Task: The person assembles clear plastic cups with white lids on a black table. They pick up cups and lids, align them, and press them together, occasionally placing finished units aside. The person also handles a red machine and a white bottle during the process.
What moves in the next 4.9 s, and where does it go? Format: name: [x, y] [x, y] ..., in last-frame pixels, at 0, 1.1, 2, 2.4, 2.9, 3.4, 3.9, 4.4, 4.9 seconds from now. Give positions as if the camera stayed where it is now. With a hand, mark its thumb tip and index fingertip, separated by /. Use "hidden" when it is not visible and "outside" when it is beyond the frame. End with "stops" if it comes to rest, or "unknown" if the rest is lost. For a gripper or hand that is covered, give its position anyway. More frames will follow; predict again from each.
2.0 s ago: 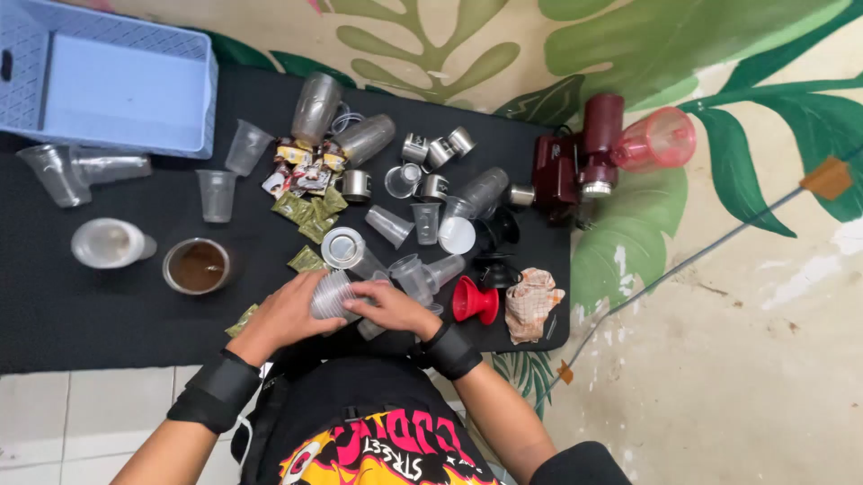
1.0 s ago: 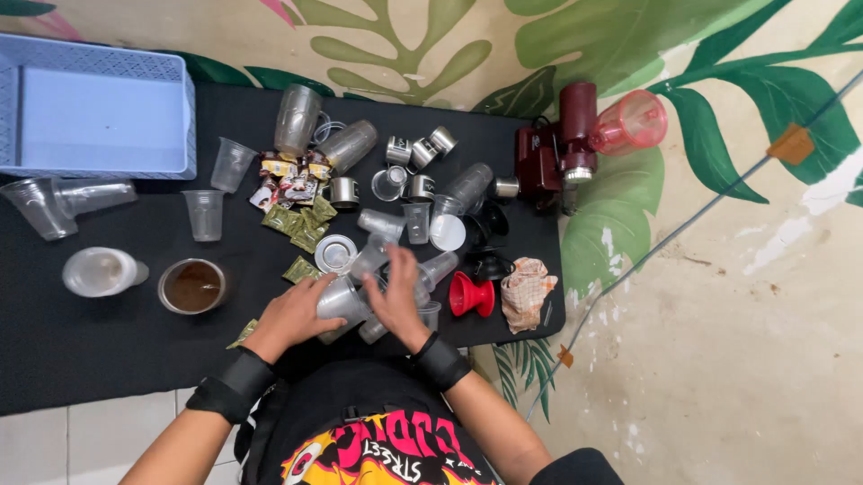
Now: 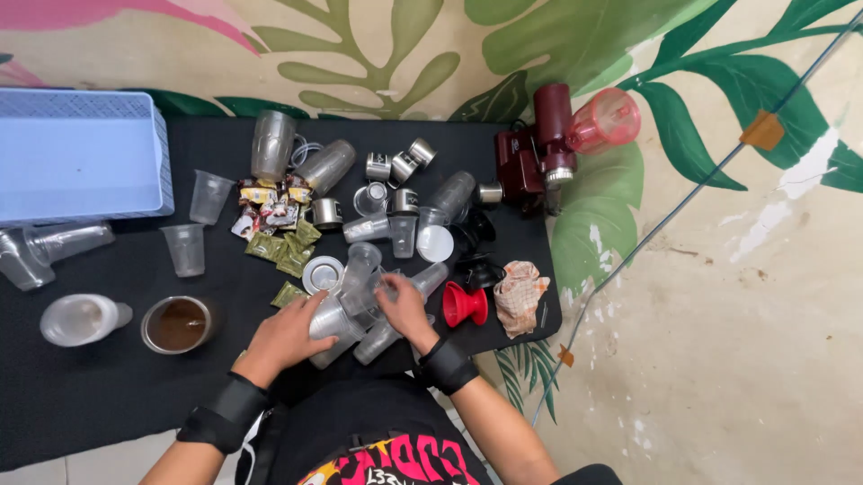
stack of clear plastic cups: [334, 318] [322, 315] [329, 316] [325, 315] [320, 312] [318, 314] [320, 323] [291, 345] [314, 344]
left hand: [333, 343]/[323, 291] [332, 339]/[317, 289] [342, 339]/[325, 294] [322, 340]/[302, 295] [305, 332]/[292, 286] [309, 339]/[296, 289] [326, 346]/[308, 305] [299, 366]/[275, 324] [324, 372]/[294, 336]
right hand: [377, 291]/[383, 277] [378, 286]/[384, 276] [343, 330]/[340, 323] [362, 306]/[364, 294] [356, 311]/[361, 296] [351, 313]/[357, 299] [337, 324]/[340, 307] [366, 293]/[374, 280] [342, 341]/[344, 319]

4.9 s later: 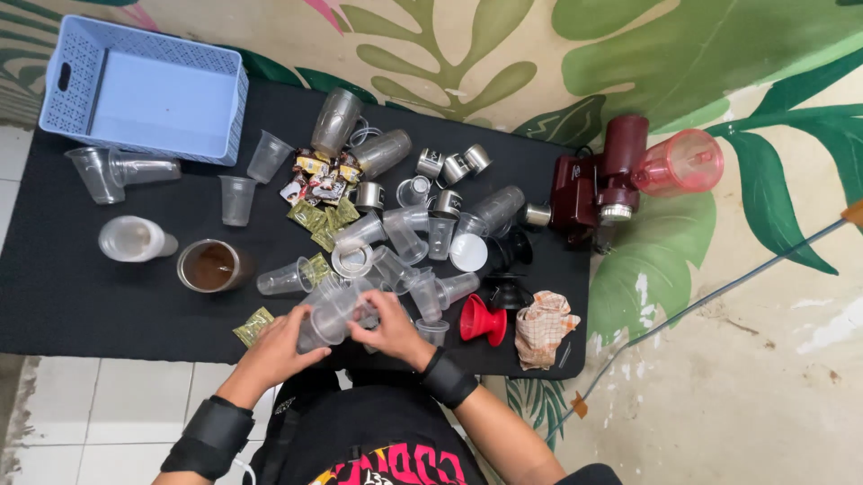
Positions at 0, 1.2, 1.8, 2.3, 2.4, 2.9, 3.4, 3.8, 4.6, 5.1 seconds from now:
stack of clear plastic cups: [324, 323] [258, 346] [197, 340] [184, 330] [185, 328] [188, 325] [170, 345] [97, 328] [72, 318] [80, 308]
clear plastic cup: hidden hidden hidden hidden hidden hidden [190, 315] [181, 252] [164, 230] hidden
left hand: [326, 353]/[308, 309] [255, 370]/[250, 321] [187, 365]/[188, 318] [180, 353]/[184, 306] [180, 351]/[187, 306] [192, 348]/[201, 304] [173, 370]/[174, 325] [93, 350]/[103, 307] [65, 341]/[79, 292] [71, 333]/[86, 283]
right hand: [350, 327]/[357, 307] [402, 291]/[416, 272] [314, 307]/[331, 280] [306, 273]/[321, 258] [274, 296]/[281, 292] [196, 342]/[197, 338] [191, 337]/[192, 331] [164, 274]/[167, 264] [135, 255]/[148, 237] [120, 249]/[135, 219]

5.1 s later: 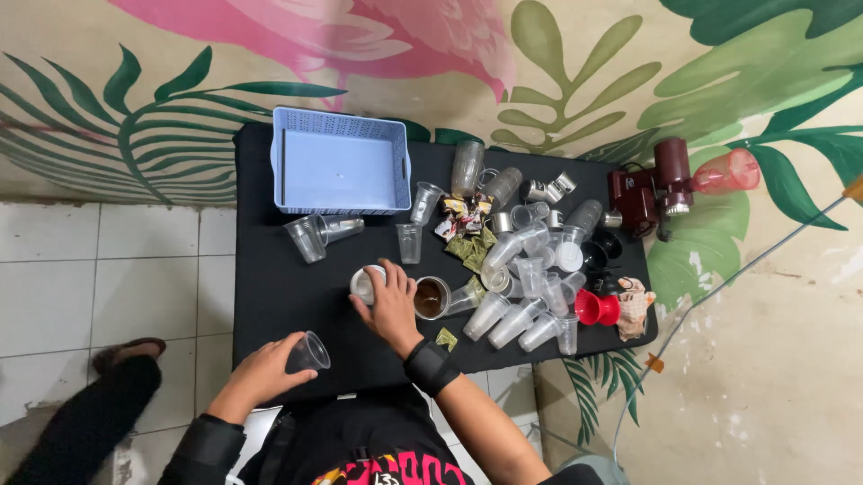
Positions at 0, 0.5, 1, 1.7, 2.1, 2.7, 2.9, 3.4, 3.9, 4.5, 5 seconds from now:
stack of clear plastic cups: [307, 353] [310, 347] [320, 333] [399, 299] [400, 297] hidden hidden hidden hidden hidden hidden
whitish stack of plastic cups: [367, 284] [367, 284] [367, 284] [367, 284] [368, 295] [344, 315] [328, 314] [292, 314] [284, 333] [294, 331] [293, 332]
clear plastic cup: [305, 240] [305, 240] [305, 240] [305, 240] [305, 240] [305, 240] [305, 240] [305, 240] [314, 245] [331, 293] [328, 300]
left hand: [313, 375]/[301, 332] [315, 368]/[305, 326] [325, 359]/[321, 312] [343, 330]/[350, 261] [360, 322]/[367, 276] [348, 344]/[344, 299] [342, 340]/[334, 299] [305, 339]/[289, 299] [302, 352]/[274, 317] stops
right hand: [354, 296]/[367, 270] [346, 295]/[352, 261] [330, 338]/[333, 290] [393, 317]/[412, 279] [381, 309]/[399, 274] [359, 318]/[359, 284] [341, 310]/[336, 289] [303, 290]/[295, 278] [314, 261]/[345, 244] [320, 316]/[351, 298] [327, 293]/[336, 283]

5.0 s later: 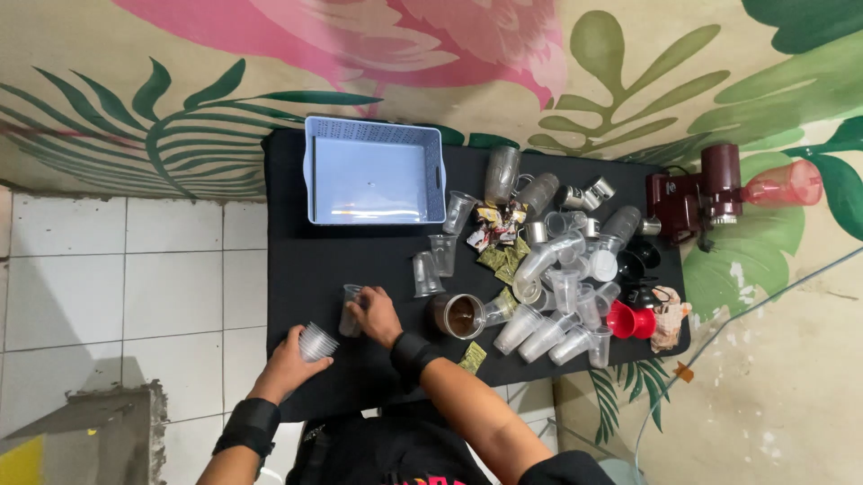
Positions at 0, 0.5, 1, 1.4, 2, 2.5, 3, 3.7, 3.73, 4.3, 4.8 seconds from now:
whitish stack of plastic cups: [317, 342] [326, 337] [331, 336] [331, 343] [324, 339] [335, 330] [350, 329] [359, 298] stops
clear plastic cup: [352, 310] [334, 315] hidden hidden hidden hidden hidden hidden hidden hidden hidden
clear plastic cup: [426, 273] [426, 273] [426, 273] [418, 271] [380, 305] [361, 314] hidden hidden hidden hidden hidden
left hand: [330, 361]/[304, 324] [341, 354]/[316, 321] [340, 357]/[320, 318] [336, 365]/[319, 321] [328, 364]/[313, 317] [336, 356]/[323, 309] [355, 356]/[348, 310] [339, 349]/[332, 299] [337, 349]/[333, 304] [323, 354]/[336, 334] [351, 332]/[334, 269]
right hand: [351, 301]/[359, 291] [338, 316]/[332, 295] [346, 317]/[343, 300] [382, 295]/[411, 274] [388, 305]/[397, 285] [369, 312]/[369, 287] [362, 299]/[353, 294] [349, 311]/[358, 281] [349, 311]/[356, 282] [340, 311]/[363, 269] [449, 327]/[486, 283]

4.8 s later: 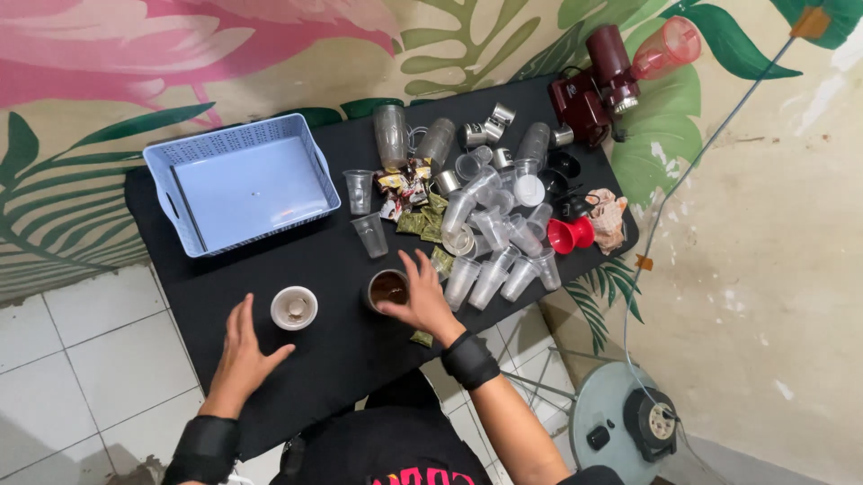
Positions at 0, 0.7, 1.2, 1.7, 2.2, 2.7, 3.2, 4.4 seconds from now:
whitish stack of plastic cups: [294, 309] [291, 312] [298, 311] [340, 305] [359, 294] [370, 278] [390, 272] [396, 284]
cup of brown liquid: [388, 290] [311, 260] [300, 253] stops
clear plastic cup: [369, 236] [369, 236] [370, 246] [370, 256] [391, 253] [410, 249] hidden hidden
left hand: [289, 347]/[245, 293] [303, 331]/[280, 287] [311, 327]/[287, 286] [347, 326]/[338, 281] [362, 316]/[358, 271] [377, 299]/[371, 257] [390, 298]/[386, 253] [405, 302]/[388, 263]
right hand: [382, 307]/[403, 252] [311, 289]/[314, 235] [335, 283]/[334, 219] [372, 265]/[373, 240] [394, 263]/[395, 259] [406, 279]/[402, 267] [403, 295]/[400, 288] [412, 272]/[411, 248]

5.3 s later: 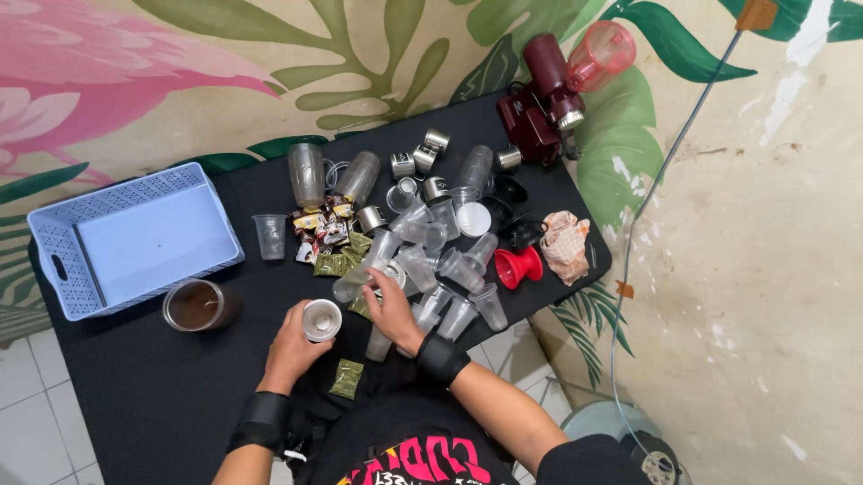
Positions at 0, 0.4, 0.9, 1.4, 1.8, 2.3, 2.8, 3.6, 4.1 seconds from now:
whitish stack of plastic cups: [321, 321] [318, 319] [322, 316] [322, 315] [336, 305] [343, 303] [344, 300] [348, 300] [342, 321]
clear plastic cup: [353, 283] [333, 298] hidden hidden hidden hidden hidden hidden hidden
clear plastic cup: hidden hidden hidden hidden hidden [387, 273] [373, 269] [352, 293] hidden
left hand: [331, 340]/[311, 301] [332, 335]/[311, 299] [329, 331]/[311, 299] [333, 335]/[314, 290] [344, 329]/[331, 283] [349, 329]/[340, 280] [350, 327]/[341, 278] [350, 329]/[341, 282] [343, 345]/[335, 303]
right hand: [366, 290]/[367, 269] [336, 325]/[325, 302] [317, 347]/[316, 325] [315, 348]/[320, 329] [371, 283]/[366, 270] [394, 299]/[391, 288] [383, 287]/[385, 278] [365, 316]/[364, 309] [342, 323]/[353, 278]

